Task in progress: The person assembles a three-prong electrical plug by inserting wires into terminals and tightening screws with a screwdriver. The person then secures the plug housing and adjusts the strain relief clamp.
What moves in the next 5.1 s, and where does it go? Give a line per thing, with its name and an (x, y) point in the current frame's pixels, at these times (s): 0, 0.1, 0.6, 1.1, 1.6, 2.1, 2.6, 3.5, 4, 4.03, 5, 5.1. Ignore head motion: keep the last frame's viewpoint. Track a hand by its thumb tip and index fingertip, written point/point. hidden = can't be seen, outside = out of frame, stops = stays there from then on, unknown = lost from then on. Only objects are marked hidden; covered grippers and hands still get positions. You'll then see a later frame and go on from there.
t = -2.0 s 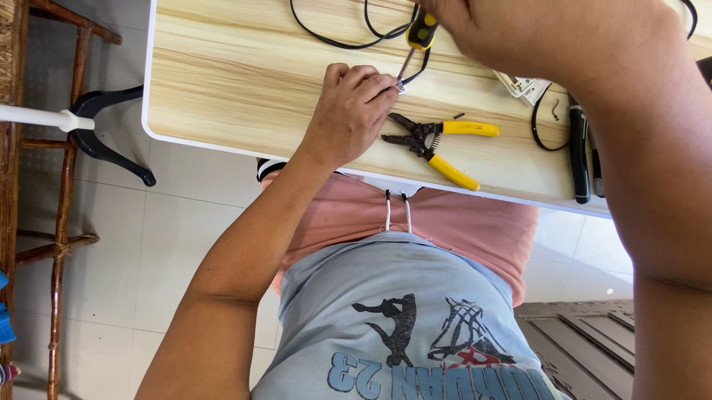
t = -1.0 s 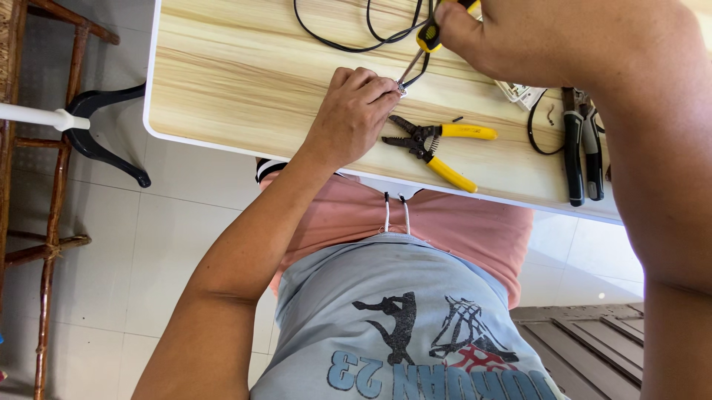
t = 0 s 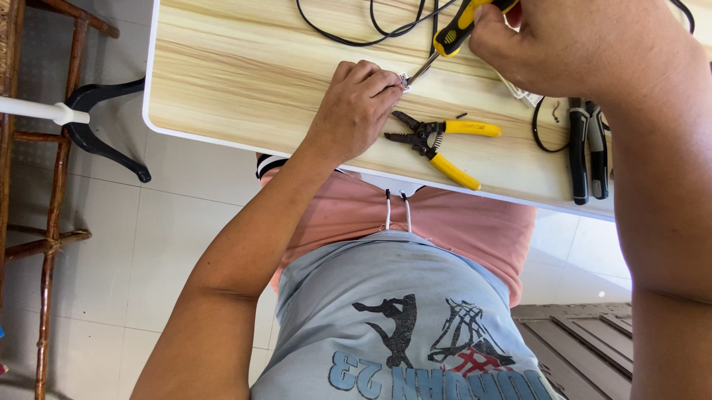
yellow and black screwdriver: hidden (451, 36) (445, 39) (445, 39) (444, 38) (445, 43) (434, 53) (446, 46) (454, 36) (453, 36) (435, 61) (431, 60)
white pronged plug body on black cord: (402, 81) (402, 81) (402, 81) (402, 81) (402, 82) (403, 81) (400, 84) (402, 92) (403, 93) (403, 94) stops

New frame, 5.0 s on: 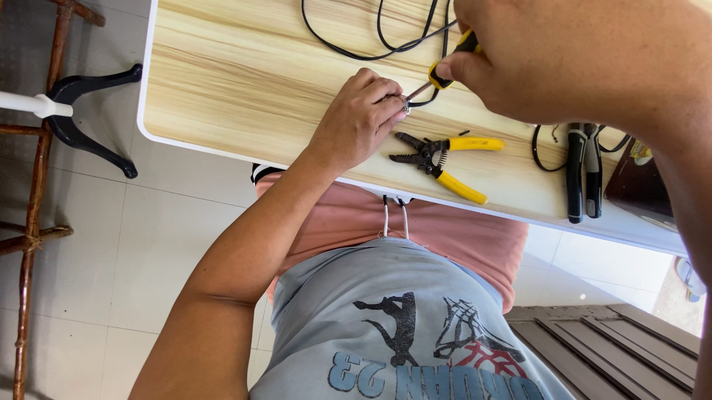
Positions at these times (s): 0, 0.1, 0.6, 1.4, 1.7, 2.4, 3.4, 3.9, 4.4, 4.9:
yellow and black screwdriver: (445, 71) (441, 71) (446, 68) (501, 44) (577, 93) (525, 127) (514, 131) stops
white pronged plug body on black cord: (404, 106) (404, 105) (398, 104) (396, 100) (389, 91) (412, 89) (404, 96) stops
white plug cover: hidden hidden hidden hidden hidden (570, 106) (570, 106) (570, 106) (588, 115) (566, 128)
left hand: (403, 117)/(402, 106) (404, 116)/(403, 106) (406, 116)/(394, 96) (406, 112)/(402, 81) (404, 105)/(405, 90) (394, 78)/(385, 85) (363, 66)/(352, 77) (370, 68)/(353, 86) (368, 67)/(352, 86) (453, 288)/(452, 275)
right hand: (457, 77)/(497, 44) (451, 80)/(491, 40) (461, 84)/(487, 49) (511, 66)/(549, 36) (596, 117)/(614, 89) (524, 164)/(550, 138) (573, 124)/(578, 118) (532, 122)/(543, 111) (563, 126)/(570, 127) (539, 144)/(549, 140)

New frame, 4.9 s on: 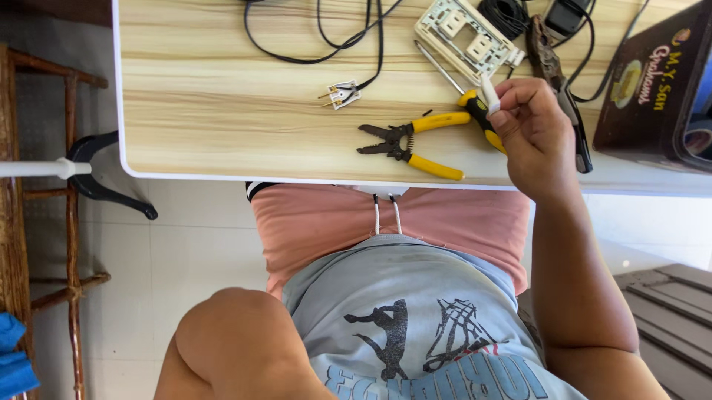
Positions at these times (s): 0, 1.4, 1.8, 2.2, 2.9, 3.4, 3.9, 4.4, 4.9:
white plug cover: (489, 93) (372, 88) (389, 95) (391, 90) (322, 91) (319, 94) (318, 95) (325, 89) (335, 93)
left hand: (364, 278)/(359, 265) (376, 125)/(361, 73) (340, 106)/(321, 48) (344, 110)/(318, 49) (337, 113)/(315, 52) (336, 112)/(318, 55) (337, 109)/(322, 70) (346, 106)/(331, 80) (348, 109)/(333, 85)
right hand: (496, 113)/(504, 107) (370, 97)/(375, 71) (395, 107)/(404, 74) (408, 99)/(407, 67) (348, 103)/(329, 66) (347, 106)/(324, 71) (344, 106)/(330, 72) (434, 84)/(433, 68) (477, 154)/(505, 116)

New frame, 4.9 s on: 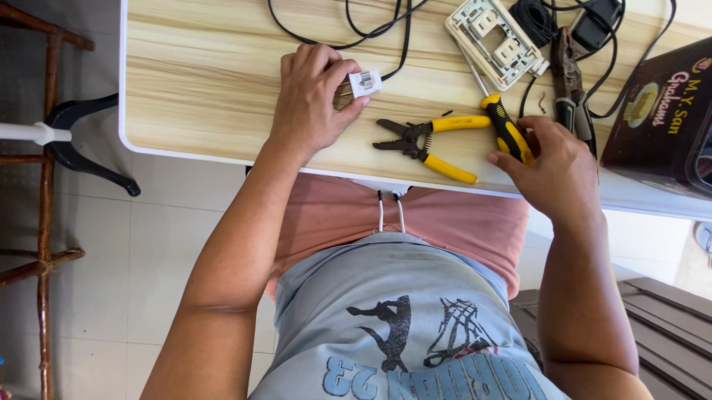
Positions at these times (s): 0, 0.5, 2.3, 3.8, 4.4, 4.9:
yellow and black screwdriver: (496, 112) (512, 80) (348, 39) (357, 31) (355, 34) (348, 36)
right hand: (490, 159)/(521, 123) (551, 99)/(575, 76) (372, 8)/outside (371, 13)/outside (374, 34)/outside unknown

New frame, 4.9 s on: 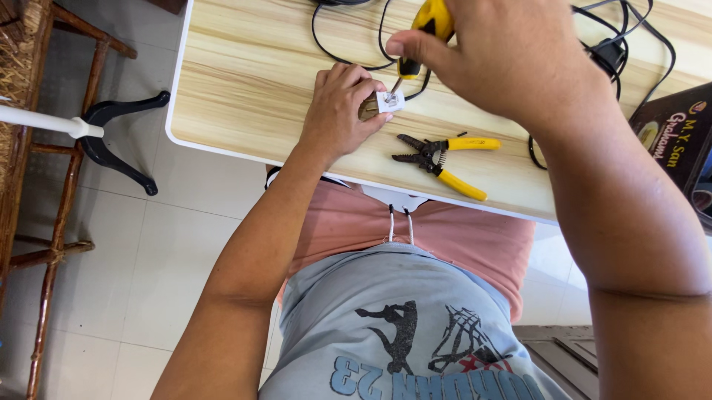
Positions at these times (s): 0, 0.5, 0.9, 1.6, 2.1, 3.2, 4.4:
yellow and black screwdriver: (410, 55) (406, 56) (409, 58) (409, 63) (412, 66) (409, 70) (416, 72)

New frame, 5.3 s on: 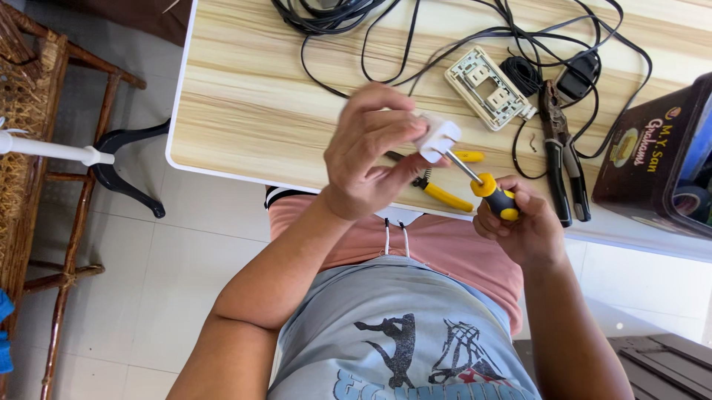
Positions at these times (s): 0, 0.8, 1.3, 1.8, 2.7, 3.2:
yellow and black screwdriver: (487, 188) (509, 187) (433, 162) (423, 159) stops
white pronged plug body on black cord: (437, 139) (505, 134) (365, 89) (356, 92) (354, 98) (353, 101)
white plug cover: (435, 144) (499, 141) (363, 93) (355, 96) (353, 101) (353, 106)
left hand: (447, 160)/(424, 127) (494, 166)/(491, 129) (361, 95)/(358, 87) (348, 100)/(348, 93) (348, 105)/(344, 103) (337, 99)/(340, 107)
right hand: (523, 192)/(493, 189) (528, 184)/(495, 200) (448, 199)/(472, 176) (436, 192)/(459, 173) (440, 181)/(440, 171) (444, 178)/(451, 158)

